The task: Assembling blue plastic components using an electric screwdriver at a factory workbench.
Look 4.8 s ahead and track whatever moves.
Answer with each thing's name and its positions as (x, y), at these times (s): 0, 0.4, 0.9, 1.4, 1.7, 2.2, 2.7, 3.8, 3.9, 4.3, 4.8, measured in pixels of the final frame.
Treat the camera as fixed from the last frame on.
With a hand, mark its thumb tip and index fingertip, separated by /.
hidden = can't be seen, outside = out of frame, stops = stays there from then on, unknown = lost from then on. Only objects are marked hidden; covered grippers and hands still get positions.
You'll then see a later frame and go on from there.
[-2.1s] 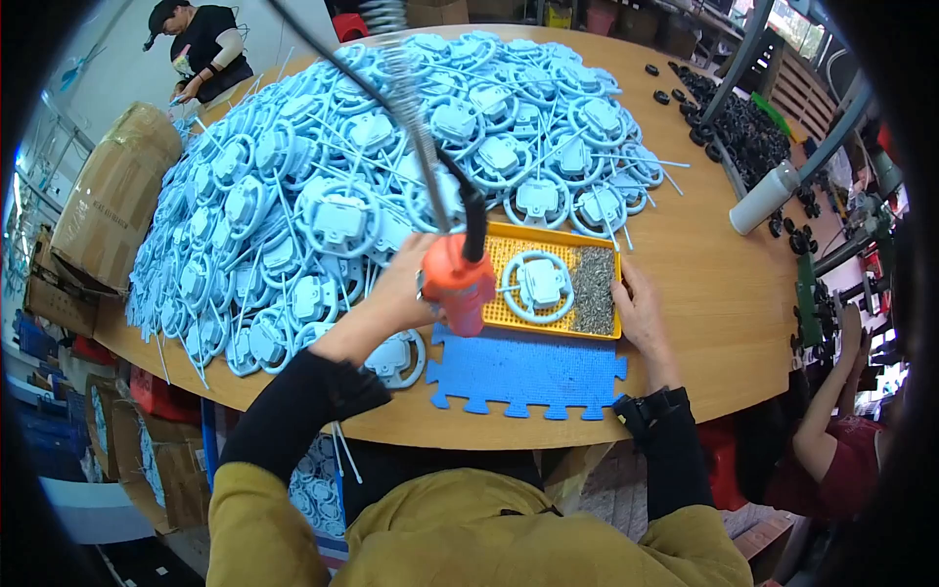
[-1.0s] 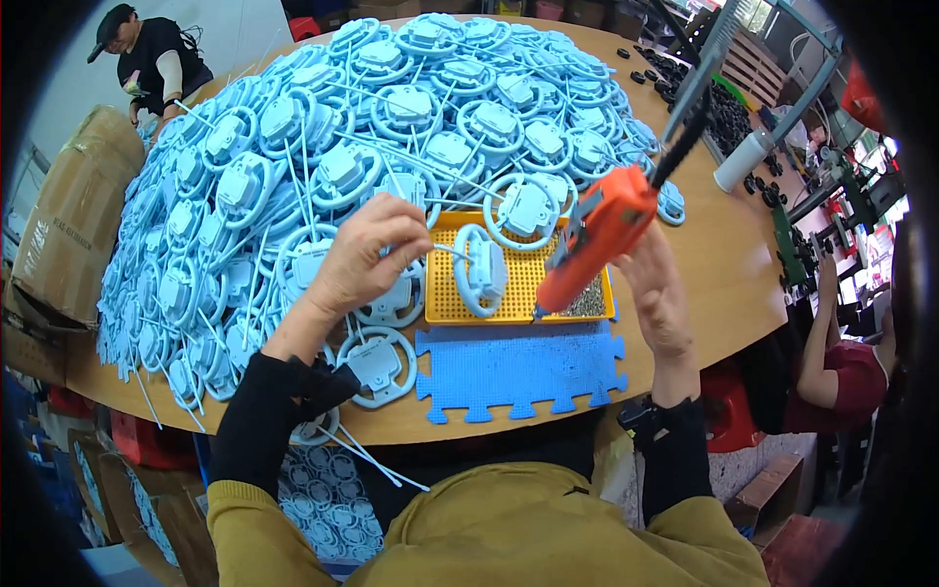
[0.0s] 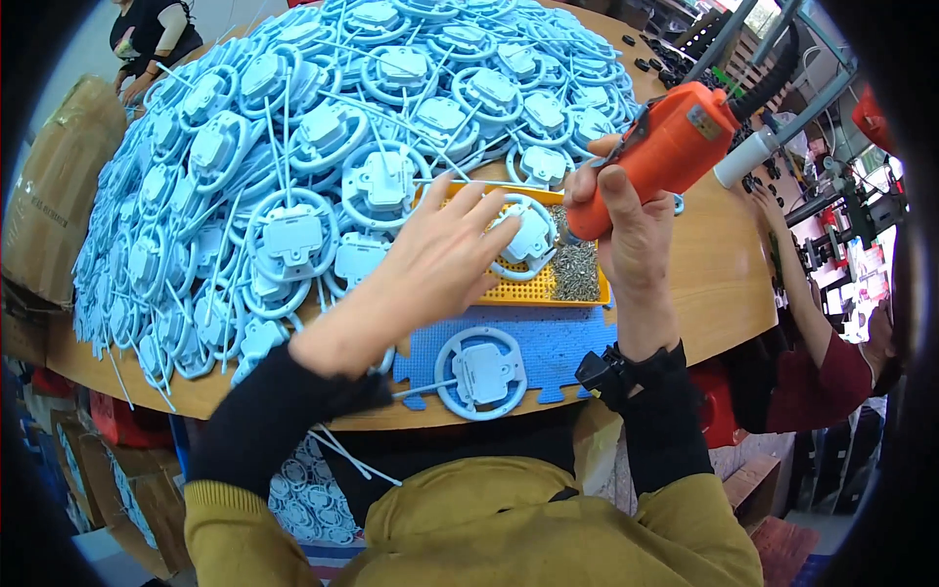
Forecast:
orange electric screwdriver: (657, 154) (690, 155) (616, 148) (638, 144) (581, 130) (576, 130) (570, 132) (578, 162) (588, 172) (522, 224) (663, 295)
light blue toy steering wheel with rod: (522, 236) (505, 215) (387, 344) stops
light blue toy steering wheel with rod: (384, 183) (384, 183) (384, 183) (368, 203) (238, 193) (262, 232) (258, 239) hidden hidden hidden (332, 220)
left hand: (487, 276)/(520, 218) (479, 223)/(521, 188) (404, 364)/(371, 286) (343, 262)/(384, 183) (195, 246)/(259, 194) (228, 295)/(270, 237) (268, 275)/(264, 215) (325, 266)/(343, 208) (335, 307)/(358, 250) (434, 407)/(415, 351) (491, 379)/(464, 333)
right hand: (609, 173)/(593, 144) (660, 160)/(646, 134) (574, 167)/(558, 137) (623, 146)/(600, 123) (536, 141)/(530, 124) (534, 136)/(532, 129) (525, 139)/(529, 137) (592, 201)/(560, 175) (605, 222)/(568, 191) (511, 304)/(521, 254) (595, 347)/(578, 285)

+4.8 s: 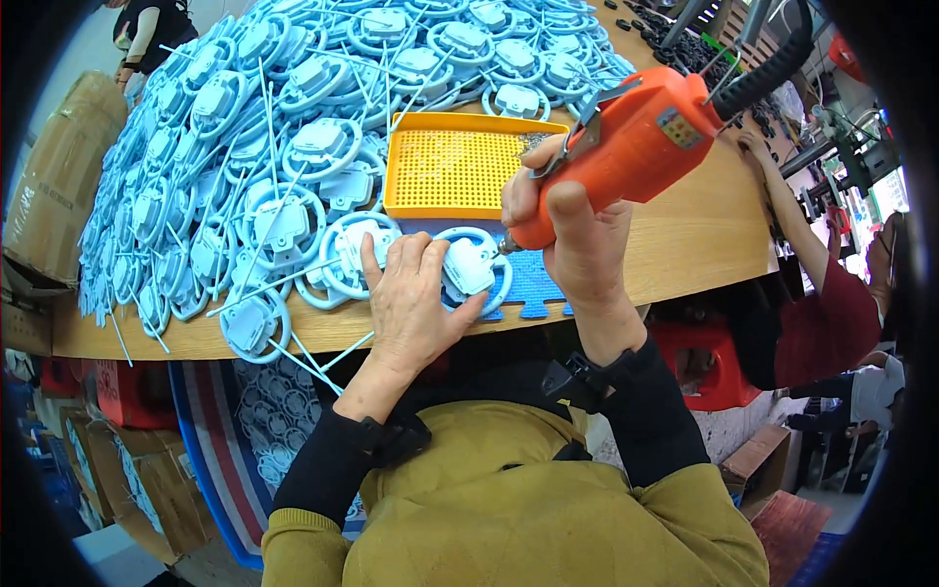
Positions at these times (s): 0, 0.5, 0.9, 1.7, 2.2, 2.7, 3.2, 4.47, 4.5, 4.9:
orange electric screwdriver: (624, 150) (587, 144) (594, 146) (616, 121) (589, 76) (530, 63) (523, 63) (514, 81) (512, 79) (557, 64)
light blue toy steering wheel with rod: hidden hidden hidden (299, 368) (395, 314) (479, 266) (460, 265) (462, 256) (462, 256) (410, 291)
left hand: (478, 295)/(448, 244) (482, 295)/(452, 244) (481, 296)/(453, 244) (322, 369)/(289, 355) (438, 394)/(411, 287) (501, 329)/(525, 266) (482, 322)/(466, 241) (477, 282)/(454, 227) (477, 282)/(454, 227) (417, 327)/(387, 255)
right hand: (553, 188)/(538, 151) (519, 179)/(512, 157) (530, 179)/(521, 161) (665, 134)/(579, 86) (564, 86)/(539, 73) (482, 75)/(480, 70) (484, 73)/(478, 71) (475, 126)/(459, 116) (467, 129)/(455, 119) (589, 75)/(517, 67)

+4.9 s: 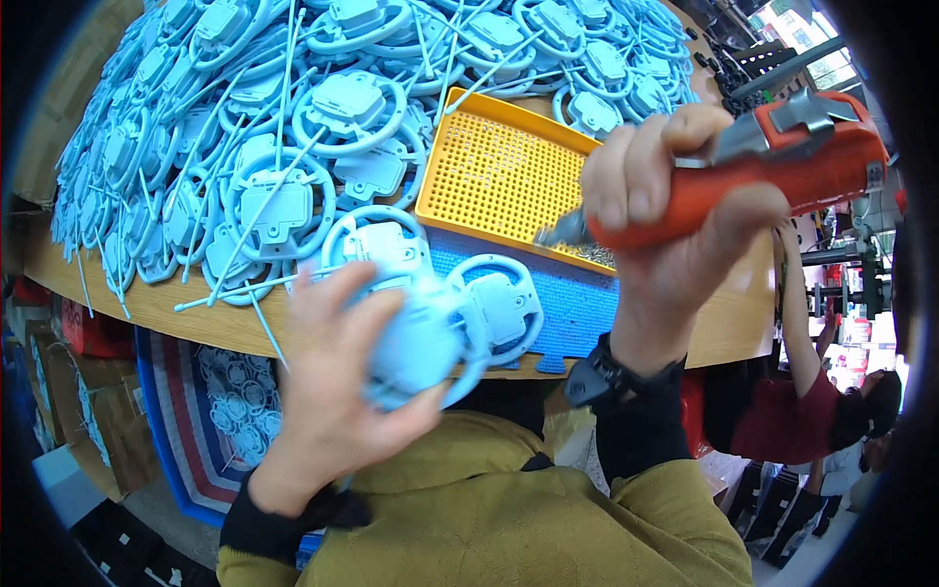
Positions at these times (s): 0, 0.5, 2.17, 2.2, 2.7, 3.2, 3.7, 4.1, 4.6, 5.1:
orange electric screwdriver: (741, 173) (625, 87) (644, 160) (640, 154) (631, 188) (786, 290) (760, 232) (770, 224) (652, 108) (648, 101)
light blue toy steering wheel with rod: (496, 308) (496, 308) (496, 308) (496, 308) (496, 308) (496, 308) (496, 308) (496, 308) (476, 304) hidden
light blue toy steering wheel with rod: (379, 252) (379, 252) hidden hidden hidden (479, 303) (491, 300) (305, 356) hidden hidden
left hand: (418, 383)/(397, 300) (359, 358)/(337, 273) (478, 308)/(477, 289) (474, 307)/(473, 293) (436, 344)/(442, 291) (483, 335)/(477, 259) (490, 332)/(489, 256) (305, 392)/(264, 316) (492, 344)/(476, 271) (295, 438)/(264, 352)
right hand: (775, 219)/(679, 136) (572, 91)/(546, 75) (618, 264)/(585, 220) (598, 258)/(583, 210) (560, 411)/(556, 264) (735, 363)/(645, 227) (686, 305)/(619, 211) (787, 268)/(712, 180) (602, 102)/(578, 89) (590, 101)/(581, 82)

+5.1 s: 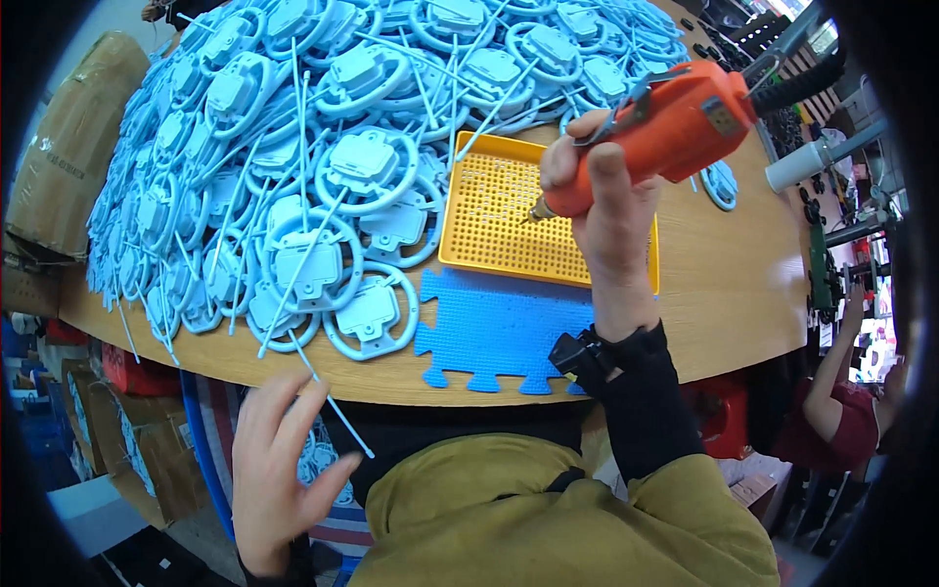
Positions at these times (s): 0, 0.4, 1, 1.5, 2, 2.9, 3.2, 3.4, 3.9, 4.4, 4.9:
orange electric screwdriver: (653, 135) (648, 121) (641, 121) (630, 114) (627, 115) (679, 254) (662, 251) (737, 197) (620, 118) (617, 114) (697, 256)
light blue toy steering wheel with rod: (365, 164) (377, 154) (495, 346) (495, 337) (496, 340) (502, 341) (476, 349) (309, 406) hidden hidden hidden
light blue toy steering wheel with rod: (311, 260) (311, 260) (311, 260) (311, 260) (311, 260) (311, 260) (311, 260) (311, 260) (305, 261) (467, 328) (482, 320)
left hand: (348, 462)/(320, 387) (391, 179)/(353, 133) (502, 382)/(499, 319) (502, 374)/(481, 302) (502, 373)/(481, 304) (516, 363)/(487, 305) (486, 374)/(461, 311) (319, 427)/(267, 356) (306, 302)/(289, 233) (476, 371)/(451, 316) (499, 345)/(469, 303)
right hand: (597, 146)/(590, 122) (607, 129)/(579, 111) (592, 127)/(570, 115) (577, 120)/(562, 111) (574, 120)/(564, 113) (583, 314)/(566, 250) (630, 320)/(551, 239) (722, 230)/(658, 165) (557, 126)/(547, 112) (556, 126)/(548, 114) (668, 341)/(568, 224)

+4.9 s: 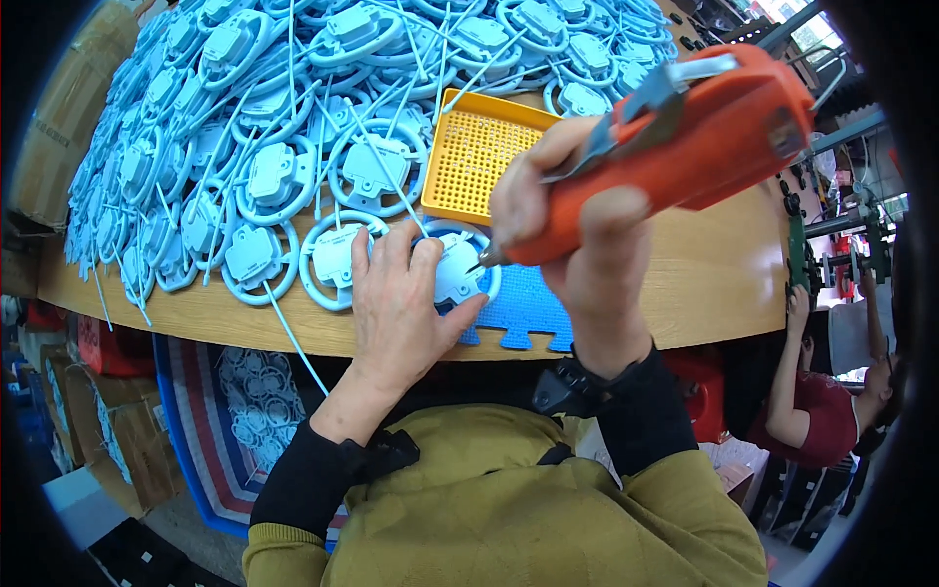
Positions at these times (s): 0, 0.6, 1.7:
orange electric screwdriver: (660, 154) (544, 196) (578, 245)
left hand: (471, 297)/(440, 251) (466, 287)/(458, 239) (246, 349)/(191, 334)
right hand: (643, 218)/(538, 143) (437, 292)/(437, 204) (530, 338)/(526, 254)

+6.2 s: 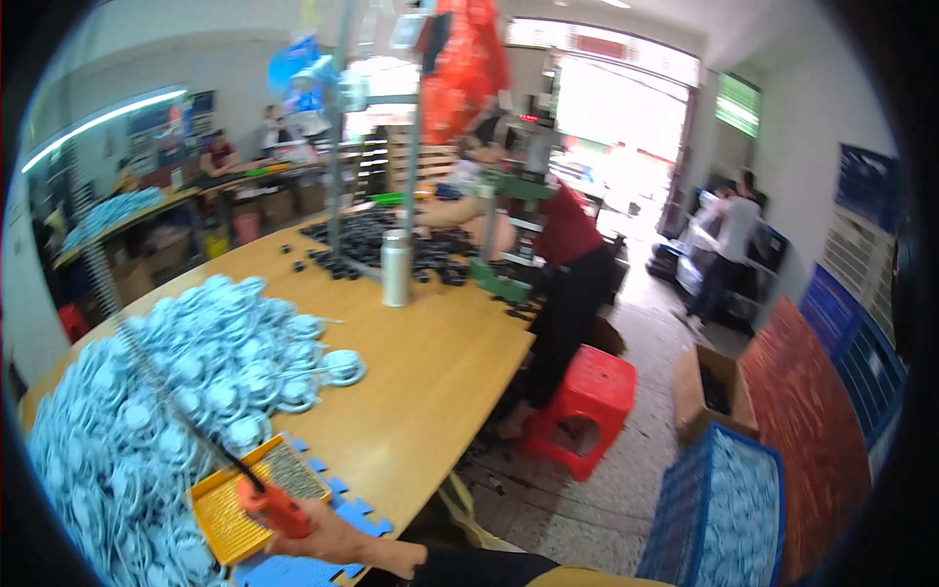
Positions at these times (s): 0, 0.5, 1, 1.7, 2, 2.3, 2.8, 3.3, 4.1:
orange electric screwdriver: (274, 508) (298, 503) (243, 452) (209, 453) (208, 454) (199, 476) (224, 531) (214, 507) (201, 456)
light blue toy steering wheel with rod: hidden outside outside outside outside (264, 578) (267, 579) (267, 583) outside
right hand: (270, 546)/(255, 510) (281, 547)/(274, 514) (225, 491)/(222, 468) (196, 477)/(197, 465) (195, 480)/(197, 466) (201, 498)/(193, 483) (225, 575)/(221, 552) (216, 549)/(211, 529) (190, 477)/(193, 467)

